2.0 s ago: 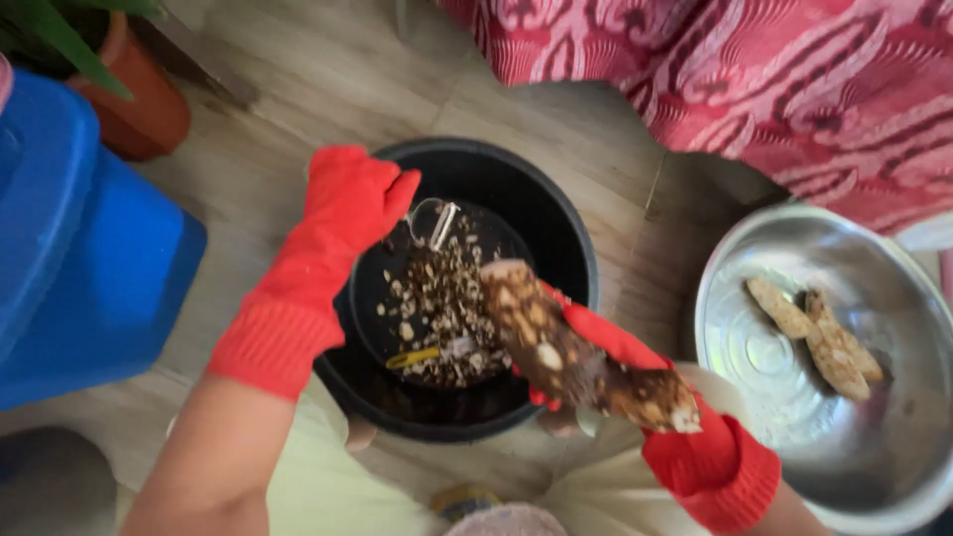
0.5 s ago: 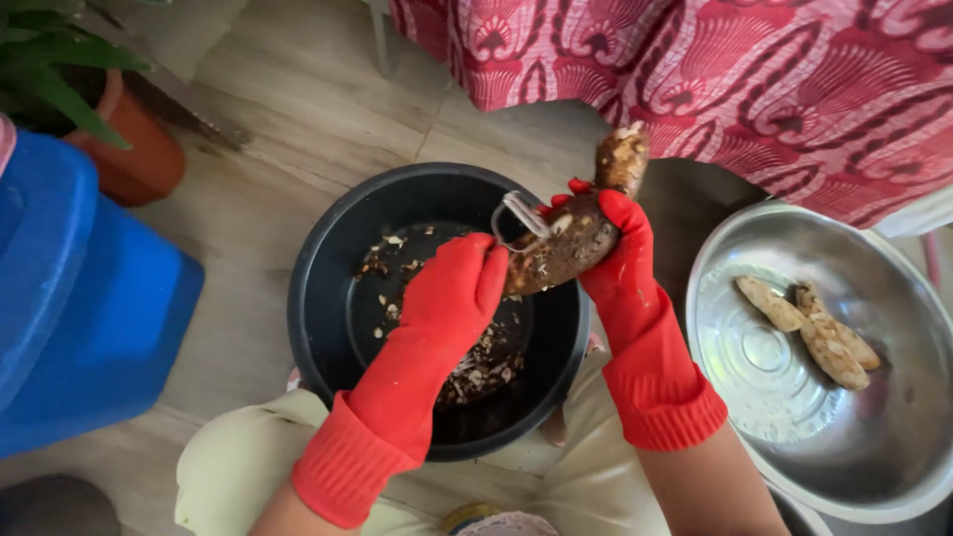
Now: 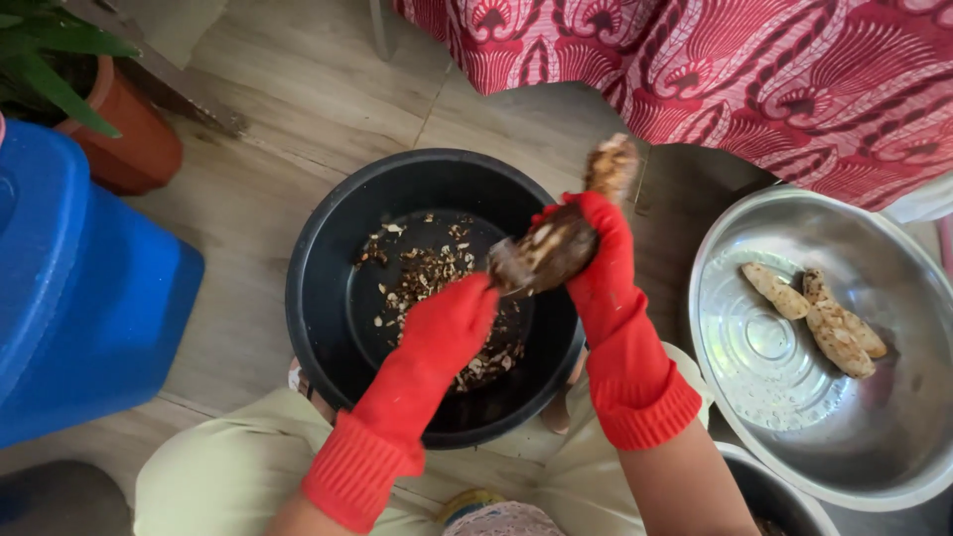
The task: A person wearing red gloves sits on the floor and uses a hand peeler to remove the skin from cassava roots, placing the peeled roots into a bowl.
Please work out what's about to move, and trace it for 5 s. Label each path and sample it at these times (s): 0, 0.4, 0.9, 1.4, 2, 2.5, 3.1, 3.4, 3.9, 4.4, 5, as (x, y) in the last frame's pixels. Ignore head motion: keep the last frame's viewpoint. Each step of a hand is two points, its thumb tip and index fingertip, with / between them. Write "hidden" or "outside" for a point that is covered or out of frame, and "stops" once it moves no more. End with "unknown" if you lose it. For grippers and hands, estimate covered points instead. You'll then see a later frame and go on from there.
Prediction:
large cassava root: (572, 235) (596, 220) (613, 218) (606, 220) (610, 229) (567, 251) (574, 221) (568, 213) (578, 211) (575, 222) (610, 212)
metal hand peeler: (505, 268) (548, 244) (450, 305) (543, 258) (518, 249) (512, 276) (468, 254) (499, 249) (531, 244) (519, 232) (485, 313)
left hand: (492, 297)/(484, 295) (537, 268)/(522, 275) (441, 335)/(432, 333) (534, 281)/(524, 267) (502, 278)/(504, 282) (496, 304)/(496, 293) (526, 282)/(507, 295) (532, 262)/(501, 248) (527, 276)/(505, 283) (513, 262)/(503, 270) (478, 335)/(467, 336)
right hand: (598, 197)/(577, 189) (620, 187)/(590, 178) (664, 179)/(621, 168) (629, 193)/(593, 183) (649, 199)/(604, 185) (581, 245)/(548, 228) (620, 187)/(572, 154) (597, 197)/(554, 189) (602, 200)/(600, 182) (598, 221)/(561, 188) (647, 201)/(607, 182)

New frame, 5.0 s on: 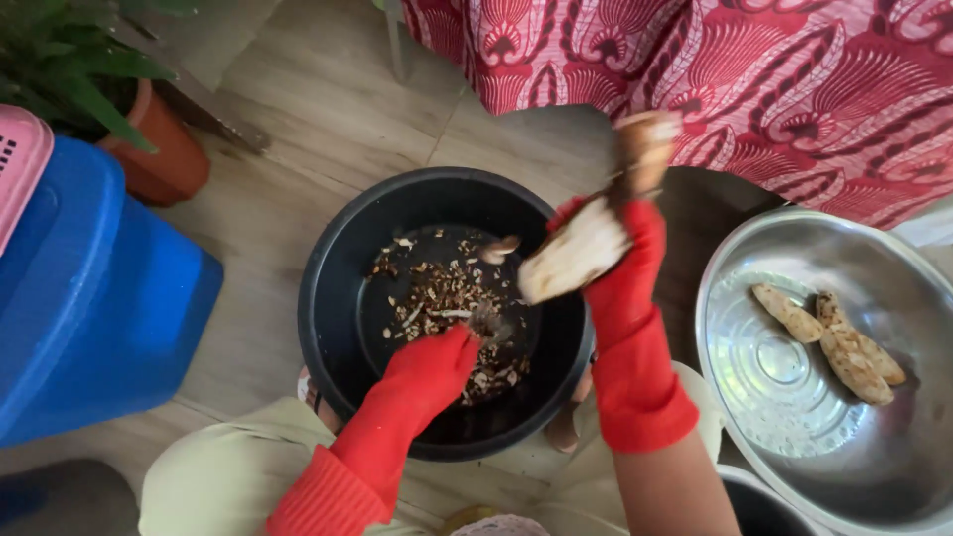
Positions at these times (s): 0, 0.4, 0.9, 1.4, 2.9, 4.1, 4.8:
large cassava root: (603, 220) (603, 224) (620, 207) (548, 212) (563, 232) (579, 211) (575, 214)
metal hand peeler: (484, 320) (536, 230) (490, 307) (468, 248) (521, 236) (548, 219) (479, 256)
left hand: (476, 341)/(467, 343) (523, 261)/(519, 255) (477, 324)/(465, 334) (515, 284)/(487, 264) (512, 267)/(504, 263) (537, 246)/(516, 263) (480, 288)/(476, 287)
right hand: (638, 209)/(600, 191) (638, 221)/(600, 171) (670, 191)/(609, 190) (599, 207)/(523, 193) (579, 231)/(549, 189) (589, 215)/(565, 190) (606, 204)/(566, 176)

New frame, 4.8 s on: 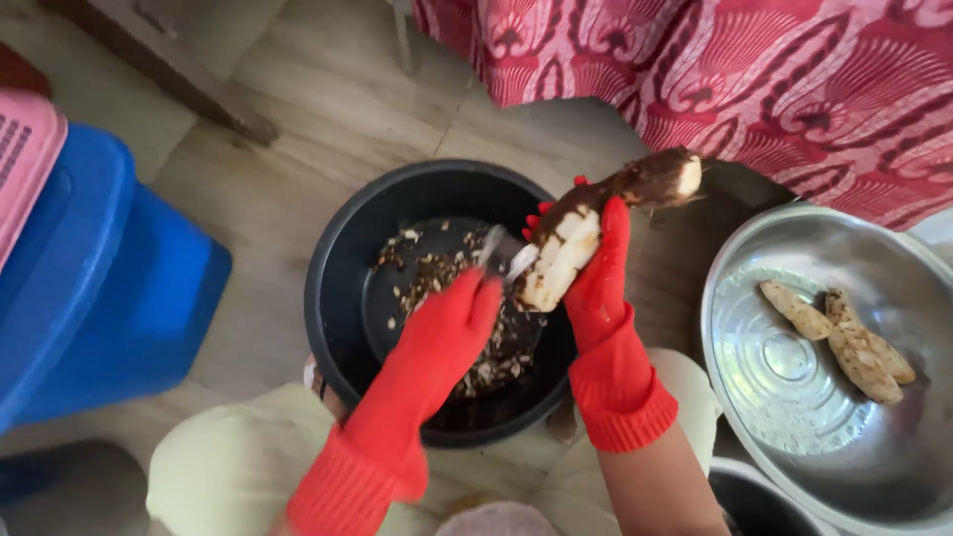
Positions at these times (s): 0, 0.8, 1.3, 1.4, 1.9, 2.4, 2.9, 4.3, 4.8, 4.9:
large cassava root: (593, 217) (607, 212) (650, 214) (654, 213) (594, 229) (592, 236) (642, 217) (596, 219) (604, 227) (646, 221)
metal hand peeler: (496, 256) (511, 268) (502, 339) (487, 339) (521, 252) (537, 272) (485, 360) (557, 221) (505, 316) (475, 372)
left hand: (496, 287)/(492, 287) (507, 301)/(500, 298) (501, 347)/(480, 359) (476, 364)/(468, 360) (544, 289)/(513, 278) (535, 304)/(518, 307) (467, 381)/(456, 377) (550, 250)/(536, 247) (499, 351)/(489, 352) (469, 395)/(461, 390)
right hand: (625, 209)/(585, 179) (640, 205)/(594, 179) (700, 206)/(644, 190) (701, 204)/(651, 191) (632, 207)/(583, 195) (624, 217)/(582, 201) (697, 201)/(642, 182) (619, 186)/(573, 180) (655, 195)/(608, 187) (716, 191)/(648, 173)

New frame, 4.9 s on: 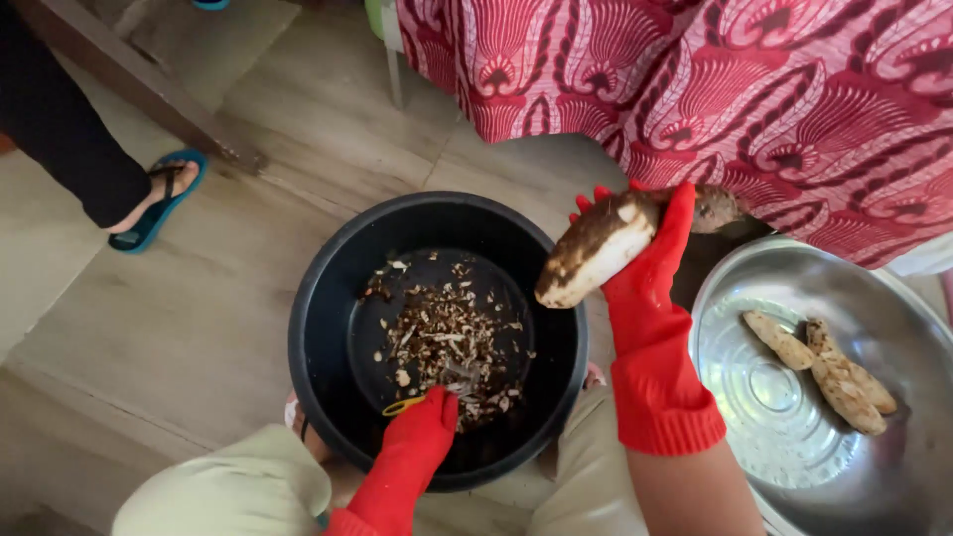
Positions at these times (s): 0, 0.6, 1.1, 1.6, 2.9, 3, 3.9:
large cassava root: (625, 228) (589, 228) (612, 213) (547, 240) (614, 218) (574, 227) (605, 228)
metal hand peeler: (459, 380) (541, 256) (473, 341) (480, 259) (459, 339) (467, 302) (466, 336)
left hand: (452, 404)/(445, 399) (537, 293)/(519, 297) (475, 363)/(474, 372) (516, 299)/(493, 285) (460, 373)/(446, 358) (470, 340)/(464, 334) (461, 358)/(448, 352)
right hand: (693, 198)/(627, 180) (609, 204)/(580, 198) (669, 178)/(616, 167) (569, 199)/(534, 195) (663, 180)/(623, 171) (606, 189)/(572, 182) (644, 187)/(608, 179)

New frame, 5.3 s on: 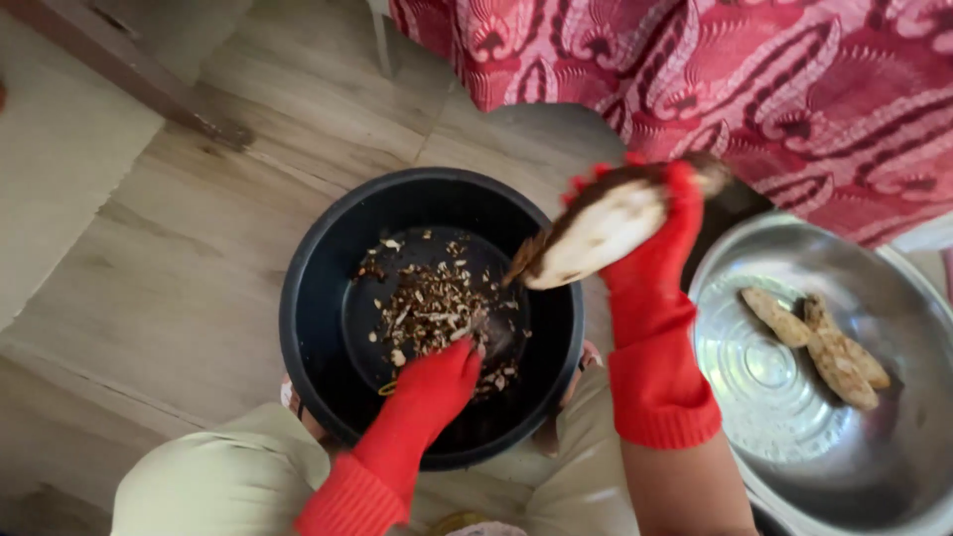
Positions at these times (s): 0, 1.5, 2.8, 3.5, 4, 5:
large cassava root: (622, 214) (583, 219) (568, 218) (609, 213) (616, 218) (604, 222)
metal hand peeler: (490, 333) (507, 224) (528, 226) (495, 267) (510, 294) (485, 284)
left hand: (480, 352)/(470, 358) (519, 266)/(506, 257) (512, 260)/(504, 260) (491, 302)/(491, 306) (509, 329)/(494, 324) (483, 320)/(471, 327)
right hand: (670, 187)/(662, 170) (612, 190)/(576, 167) (593, 200)/(554, 173) (668, 184)/(610, 148) (671, 196)/(621, 160) (649, 192)/(610, 178)

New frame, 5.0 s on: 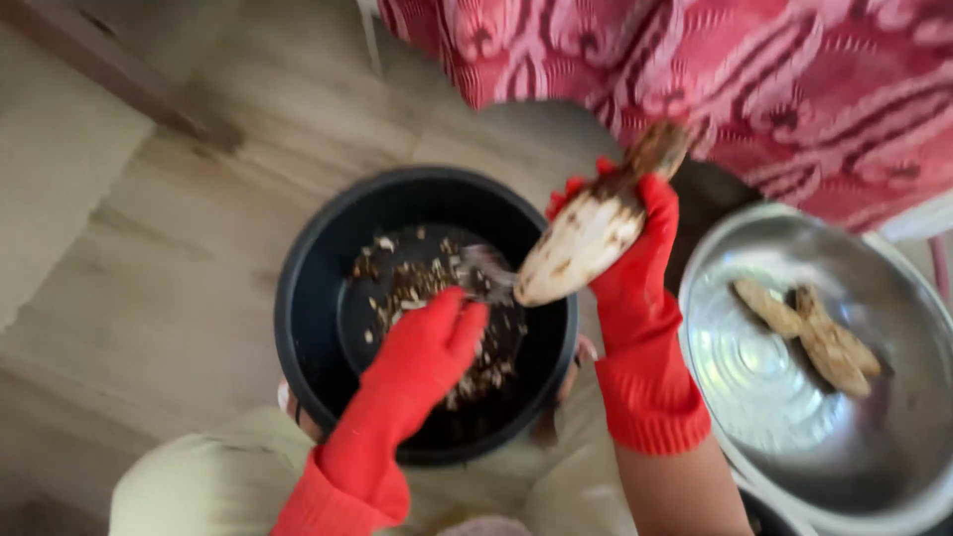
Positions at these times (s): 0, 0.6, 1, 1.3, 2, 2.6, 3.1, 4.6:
large cassava root: (603, 216) (595, 219) (557, 233) (561, 220) (475, 318) (508, 356) (509, 374) (505, 373)
metal hand peeler: (484, 278) (468, 288) (517, 255) (489, 333) (400, 210) (477, 286) (485, 312) (481, 332)
left hand: (481, 314)/(470, 322) (469, 315)/(458, 308) (515, 295)/(506, 281) (484, 364)/(471, 360) (440, 221)/(435, 227) (443, 296)/(451, 295) (470, 274)/(443, 286) (469, 281)/(450, 287)
right hand: (647, 185)/(608, 171) (638, 178)/(590, 168) (561, 220)/(517, 204) (591, 188)/(547, 179) (492, 254)/(439, 282) (497, 374)/(495, 313) (485, 405)/(499, 319) (479, 402)/(500, 324)

